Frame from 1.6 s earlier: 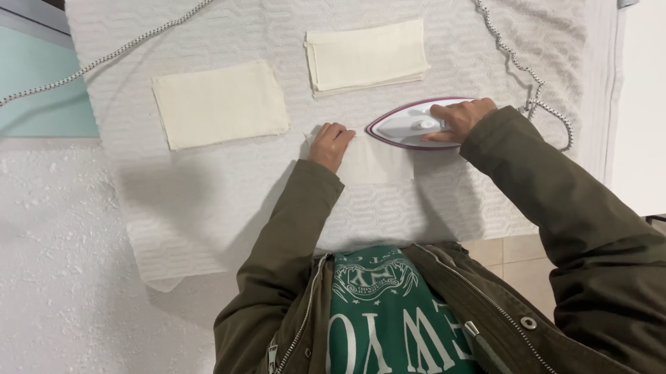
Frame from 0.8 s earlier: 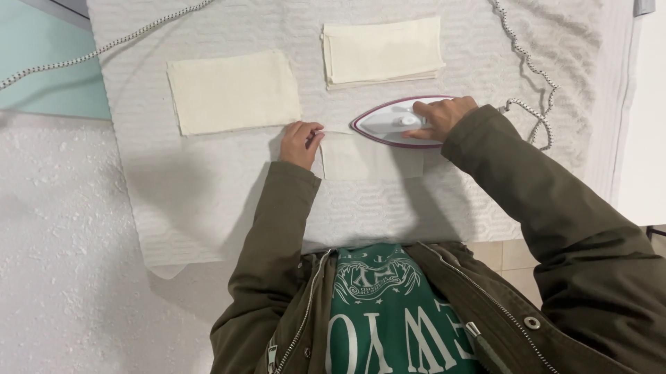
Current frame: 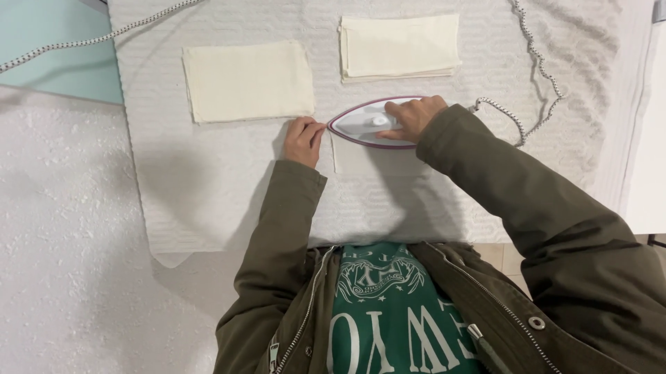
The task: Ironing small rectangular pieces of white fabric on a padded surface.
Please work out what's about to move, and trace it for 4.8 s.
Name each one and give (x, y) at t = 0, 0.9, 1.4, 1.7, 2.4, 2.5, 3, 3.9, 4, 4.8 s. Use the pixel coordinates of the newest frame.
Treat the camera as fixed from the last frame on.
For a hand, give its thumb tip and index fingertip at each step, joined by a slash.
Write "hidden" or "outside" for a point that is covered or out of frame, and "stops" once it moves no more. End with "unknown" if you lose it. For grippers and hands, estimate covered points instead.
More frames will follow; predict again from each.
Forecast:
white and magenta iron: (387, 124) (401, 124) (453, 126) (463, 124) (404, 128) (393, 124) (375, 124) (410, 128) (425, 130) (523, 142)
left hand: (321, 130)/(323, 126) (316, 145)/(322, 119) (324, 150)/(335, 124) (324, 151)/(335, 123) (321, 151)/(329, 123) (320, 150)/(324, 121) (301, 148)/(294, 128) (319, 151)/(329, 125) (322, 151)/(333, 126) (413, 116)/(414, 117)
right hand: (377, 137)/(392, 112) (394, 134)/(410, 113) (447, 136)/(465, 115) (457, 132)/(475, 110) (393, 142)/(407, 119) (385, 135)/(399, 113) (365, 135)/(384, 115) (399, 136)/(417, 116) (416, 138)/(433, 120) (514, 141)/(539, 130)

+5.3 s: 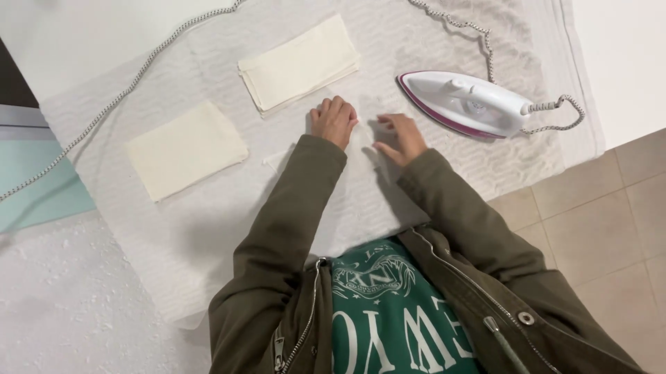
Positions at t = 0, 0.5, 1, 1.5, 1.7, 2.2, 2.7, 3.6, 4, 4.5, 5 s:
small white fabric rectangle: (349, 151) (370, 138) (323, 179) (321, 183) (321, 184) (309, 177) (303, 171) (292, 179) stops
left hand: (356, 122)/(353, 121) (348, 156)/(338, 126) (304, 202)/(286, 184) (293, 170)/(280, 156) (295, 176)/(286, 161) (283, 170)/(274, 156) (341, 216)/(328, 182) (381, 201)/(375, 167) (294, 168)/(279, 151) (346, 175)/(344, 150) (372, 165)/(368, 134)
right hand: (376, 143)/(382, 118) (401, 132)/(392, 115) (315, 162)/(310, 147) (378, 165)/(375, 142) (350, 168)/(334, 147) (366, 144)/(367, 135) (379, 162)/(385, 149) (368, 131)/(375, 123) (365, 133)/(369, 126) (385, 176)/(389, 159) (382, 175)/(391, 168)

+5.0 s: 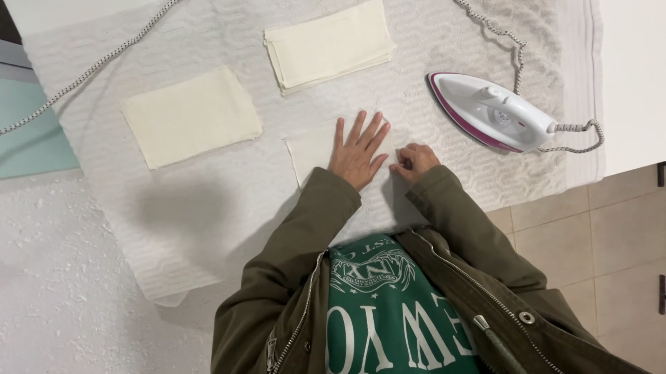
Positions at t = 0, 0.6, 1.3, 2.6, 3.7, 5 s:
white and magenta iron: (491, 112) (491, 112) (491, 112) (437, 117) (394, 116) (347, 115)
small white fabric rectangle: (328, 154) (351, 151) (358, 149) (349, 149) stops
left hand: (387, 156)/(388, 124) (352, 134)/(352, 116) (362, 132)/(375, 124) (357, 132)/(367, 124) (318, 141)/(318, 137) (278, 148)/(280, 141)
right hand: (392, 168)/(402, 162) (388, 124)/(388, 117) (389, 125)/(387, 122) (431, 136)/(447, 111) (392, 135)/(400, 108) (348, 133)/(358, 106)

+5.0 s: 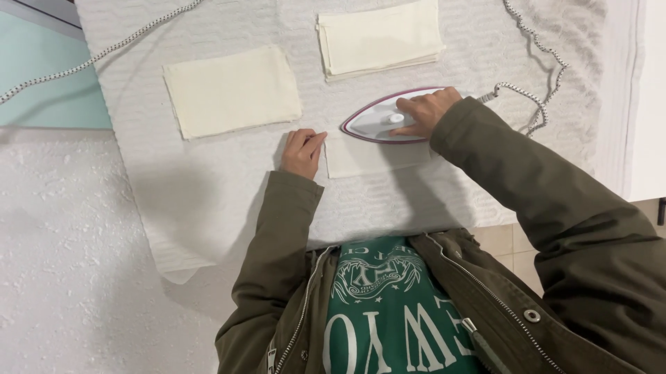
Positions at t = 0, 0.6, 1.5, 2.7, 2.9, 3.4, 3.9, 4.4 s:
white and magenta iron: (400, 116) (373, 117) (413, 120) (438, 132) (436, 137) (443, 140) (462, 149) (418, 140)
left hand: (320, 141)/(324, 134) (306, 142)/(304, 135) (339, 161)/(335, 132) (400, 146)/(397, 114) (398, 145)/(396, 113) (395, 145)/(393, 112) (388, 147)/(378, 114) (377, 148)/(374, 117)
right hand: (393, 134)/(406, 108) (365, 137)/(379, 112) (403, 131)/(419, 109) (444, 132)/(458, 137) (444, 138)/(455, 141) (448, 144)/(459, 147) (466, 153)/(480, 151) (421, 142)/(433, 142)

